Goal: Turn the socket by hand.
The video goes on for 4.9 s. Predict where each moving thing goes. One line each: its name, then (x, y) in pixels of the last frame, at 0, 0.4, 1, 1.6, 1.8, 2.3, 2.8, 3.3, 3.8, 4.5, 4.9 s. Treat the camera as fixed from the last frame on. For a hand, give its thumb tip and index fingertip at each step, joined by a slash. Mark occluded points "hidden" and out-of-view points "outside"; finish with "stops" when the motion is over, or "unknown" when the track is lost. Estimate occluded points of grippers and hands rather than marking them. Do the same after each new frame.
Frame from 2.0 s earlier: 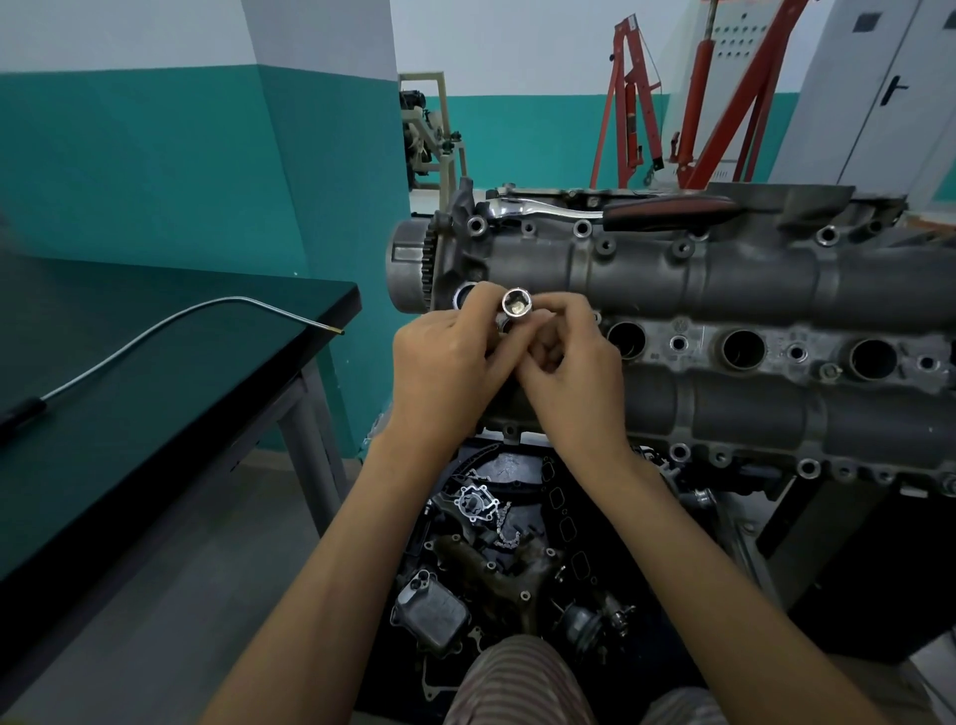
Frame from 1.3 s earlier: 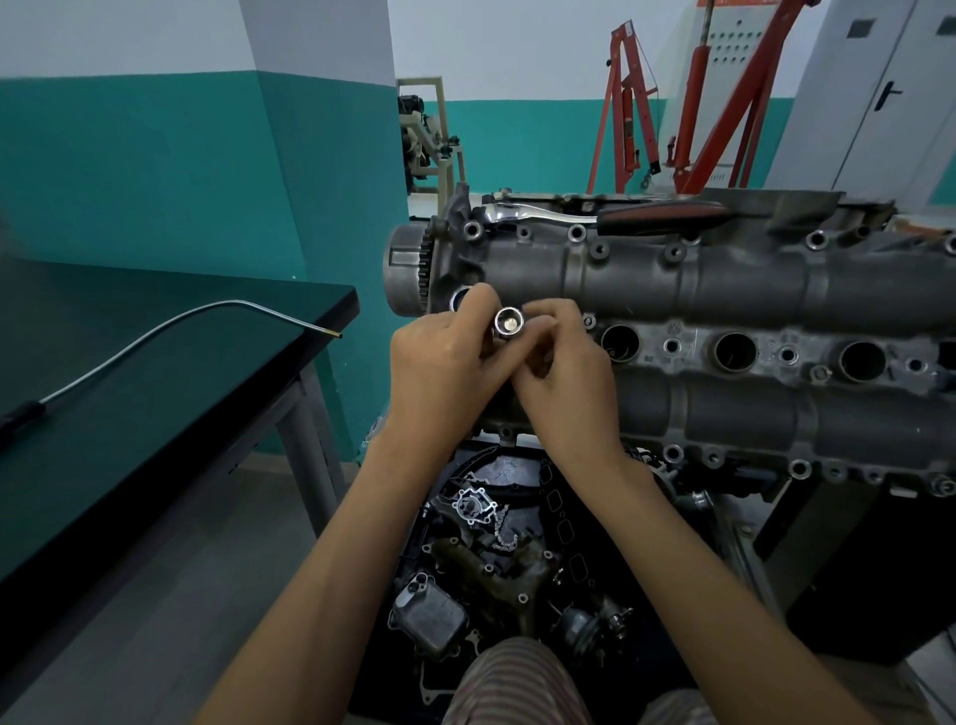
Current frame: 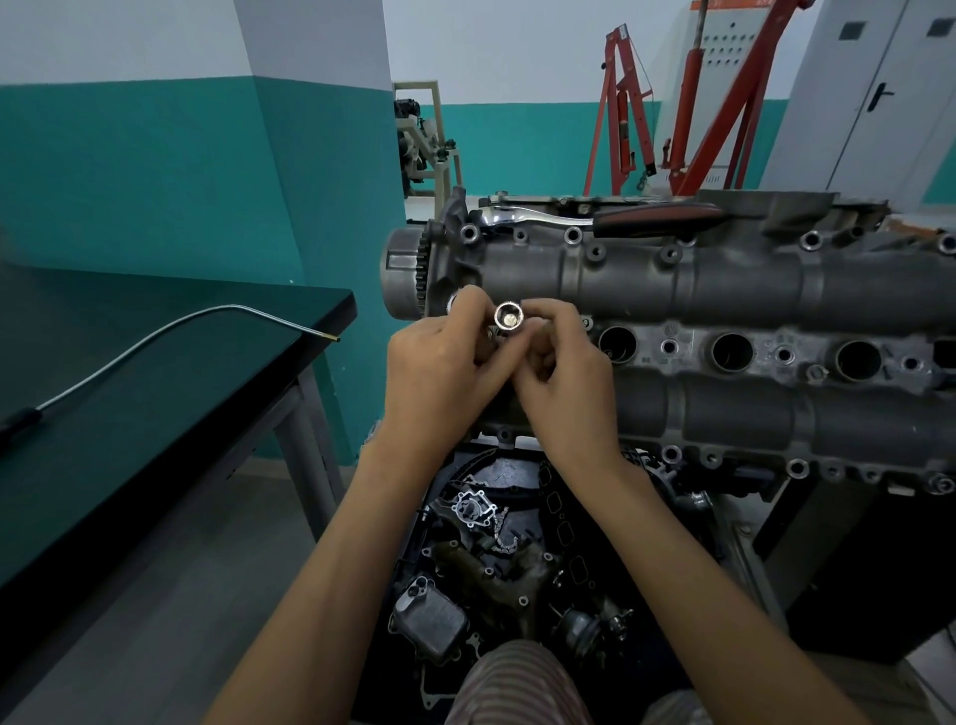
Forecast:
left hand: (530, 315)/(484, 332) (518, 318)/(504, 310) (528, 319)/(513, 293) (531, 320)/(513, 316) (522, 313)/(497, 322) (518, 314)/(501, 309) (524, 319)/(501, 314) (531, 313)/(499, 315) (538, 314)/(486, 329) (519, 313)/(509, 307) (535, 316)/(488, 328)
right hand: (507, 337)/(512, 319) (513, 333)/(505, 321) (510, 333)/(505, 331) (513, 335)/(512, 341) (515, 333)/(501, 316) (513, 331)/(505, 320) (513, 333)/(512, 333) (512, 334)/(517, 340) (511, 337)/(516, 334) (516, 333)/(502, 312) (511, 337)/(517, 341)

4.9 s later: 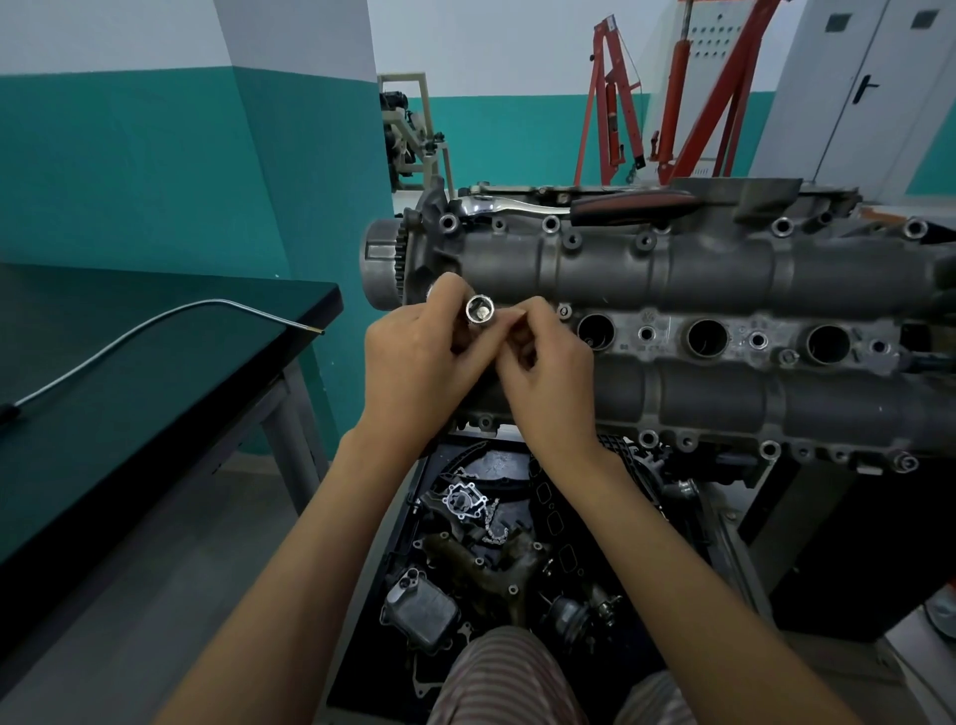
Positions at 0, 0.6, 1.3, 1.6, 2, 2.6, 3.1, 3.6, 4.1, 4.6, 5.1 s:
left hand: (511, 304)/(466, 317) (512, 306)/(467, 318) (505, 306)/(483, 303) (504, 301)/(463, 317) (495, 306)/(489, 299) (507, 303)/(483, 303) (510, 301)/(463, 328) (509, 299)/(462, 325) (504, 302)/(480, 308) (522, 312)/(486, 312) (512, 302)/(462, 325)
right hand: (490, 325)/(495, 330) (493, 326)/(492, 330) (498, 322)/(484, 311) (487, 325)/(490, 311) (491, 322)/(485, 310) (498, 322)/(487, 314) (490, 328)/(498, 335) (479, 326)/(501, 323) (498, 322)/(487, 311) (491, 332)/(494, 333) (479, 327)/(495, 316)

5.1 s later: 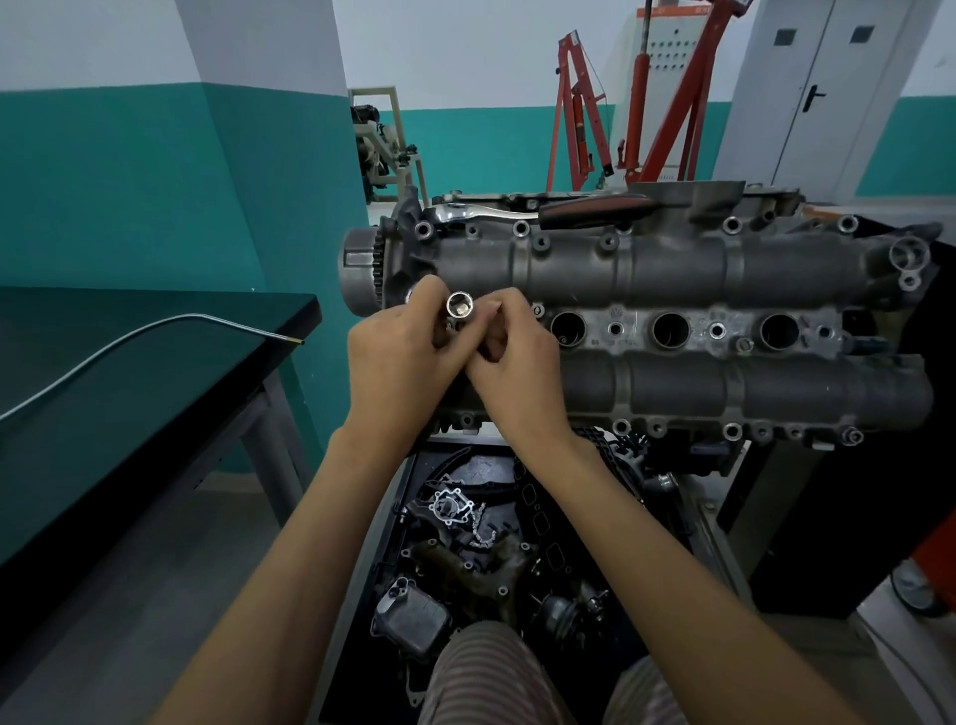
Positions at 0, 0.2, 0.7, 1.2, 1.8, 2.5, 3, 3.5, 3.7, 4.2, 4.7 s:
left hand: (487, 302)/(440, 326) (492, 305)/(447, 323) (497, 313)/(445, 320) (491, 305)/(444, 318) (487, 304)/(437, 320) (489, 305)/(441, 325) (481, 300)/(450, 313) (476, 304)/(458, 304) (489, 302)/(439, 326) (473, 303)/(453, 304) (468, 304)/(462, 295)
right hand: (457, 328)/(472, 317) (470, 328)/(465, 328) (467, 327)/(473, 327) (457, 332)/(467, 322) (456, 329)/(471, 322) (461, 327)/(471, 320) (472, 320)/(465, 288) (468, 321)/(457, 310) (460, 332)/(466, 299) (470, 321)/(460, 298) (464, 320)/(458, 302)

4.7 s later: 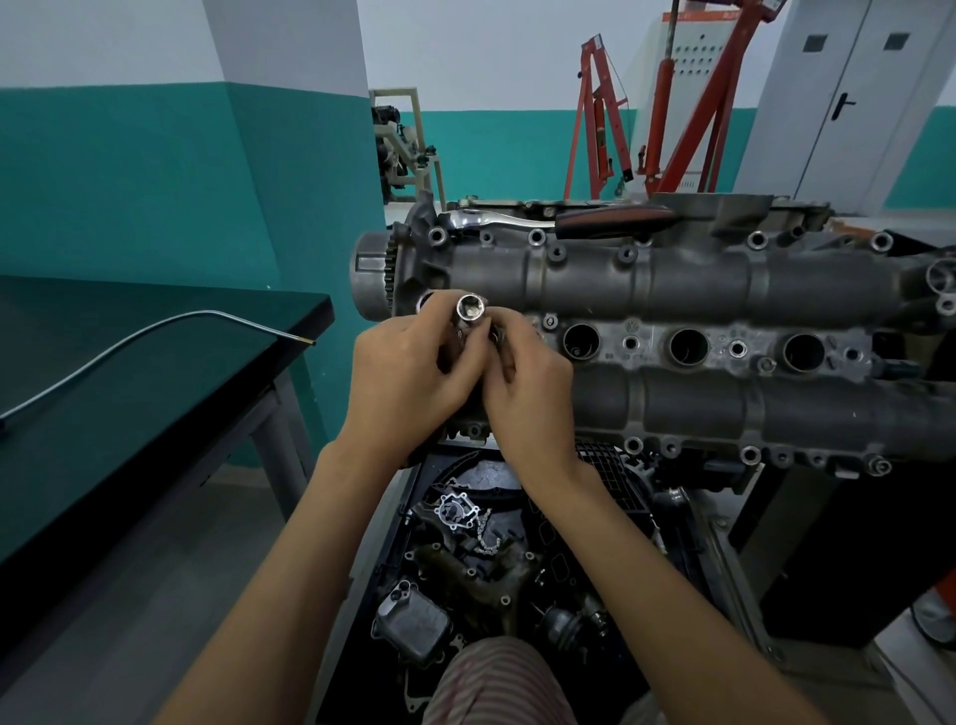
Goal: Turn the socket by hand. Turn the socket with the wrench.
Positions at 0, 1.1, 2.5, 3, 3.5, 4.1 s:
left hand: (479, 314)/(473, 304) (499, 317)/(458, 332) (486, 319)/(473, 302) (496, 320)/(466, 311) (497, 327)/(483, 285) (496, 284)/(444, 338)
right hand: (475, 330)/(469, 310) (477, 334)/(480, 338) (478, 332)/(469, 318) (477, 336)/(480, 341) (480, 336)/(475, 332) (557, 317)/(541, 303)

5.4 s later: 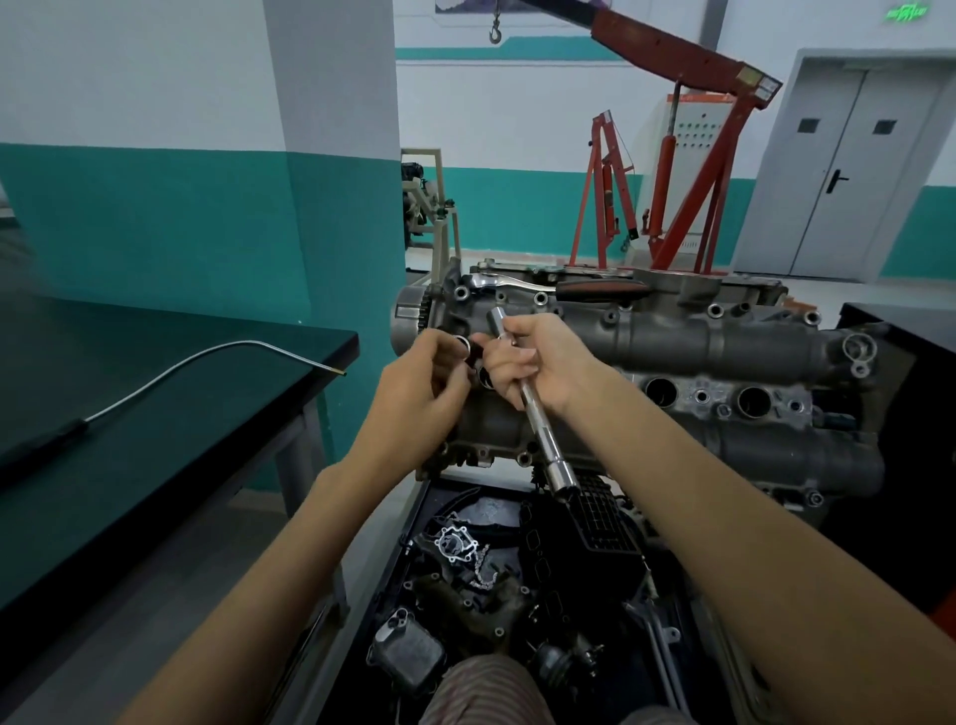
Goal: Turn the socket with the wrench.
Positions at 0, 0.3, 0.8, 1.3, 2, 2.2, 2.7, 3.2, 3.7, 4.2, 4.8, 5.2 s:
chrome socket with extension bar: (533, 404) (542, 440) (474, 381) (481, 369) (485, 370) (486, 369) (488, 360) (487, 372) stops
left hand: (464, 364)/(469, 355) (463, 358)/(480, 356) (504, 374)/(523, 351) (487, 370)/(492, 347) (492, 377)/(491, 332) (498, 372)/(494, 343) (501, 352)/(479, 354) (477, 356)/(473, 350) (498, 356)/(474, 355) (502, 349)/(473, 355) (509, 376)/(462, 352) (485, 369)/(474, 344)
right hand: (495, 322)/(479, 334) (498, 366)/(483, 371) (511, 358)/(479, 352) (526, 371)/(506, 362) (489, 386)/(495, 356) (480, 379)/(492, 367) (480, 377)/(485, 342) (472, 381)/(495, 342) (474, 382)/(495, 349) (474, 382)/(495, 349) (474, 383)/(491, 361) (476, 380)/(491, 367)

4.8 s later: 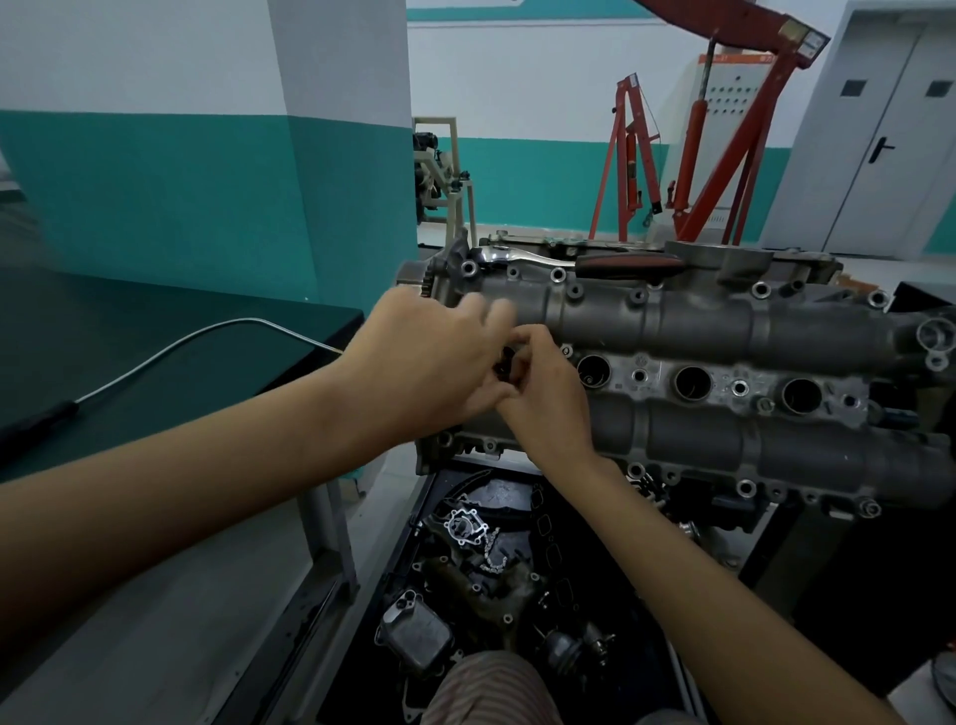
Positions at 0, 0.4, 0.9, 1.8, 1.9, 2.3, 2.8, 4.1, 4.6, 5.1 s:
chrome socket with extension bar: (505, 360) (503, 360) (508, 362) (493, 359) (489, 360) (490, 376) (528, 427) hidden hidden (434, 355)
left hand: (519, 364)/(466, 336) (492, 356)/(480, 327) (495, 336)/(487, 328) (501, 338)/(487, 368) (501, 340)/(487, 372) (517, 342)/(501, 395) (562, 434)/(574, 496) unknown
right hand: (481, 370)/(500, 346) (483, 366)/(500, 352) (490, 360)/(497, 360) (525, 354)/(497, 371) (499, 355)/(472, 370) (490, 352)/(464, 359) (502, 342)/(496, 341) (598, 336)/(569, 323) (585, 339)/(548, 329) (583, 341)/(547, 332)

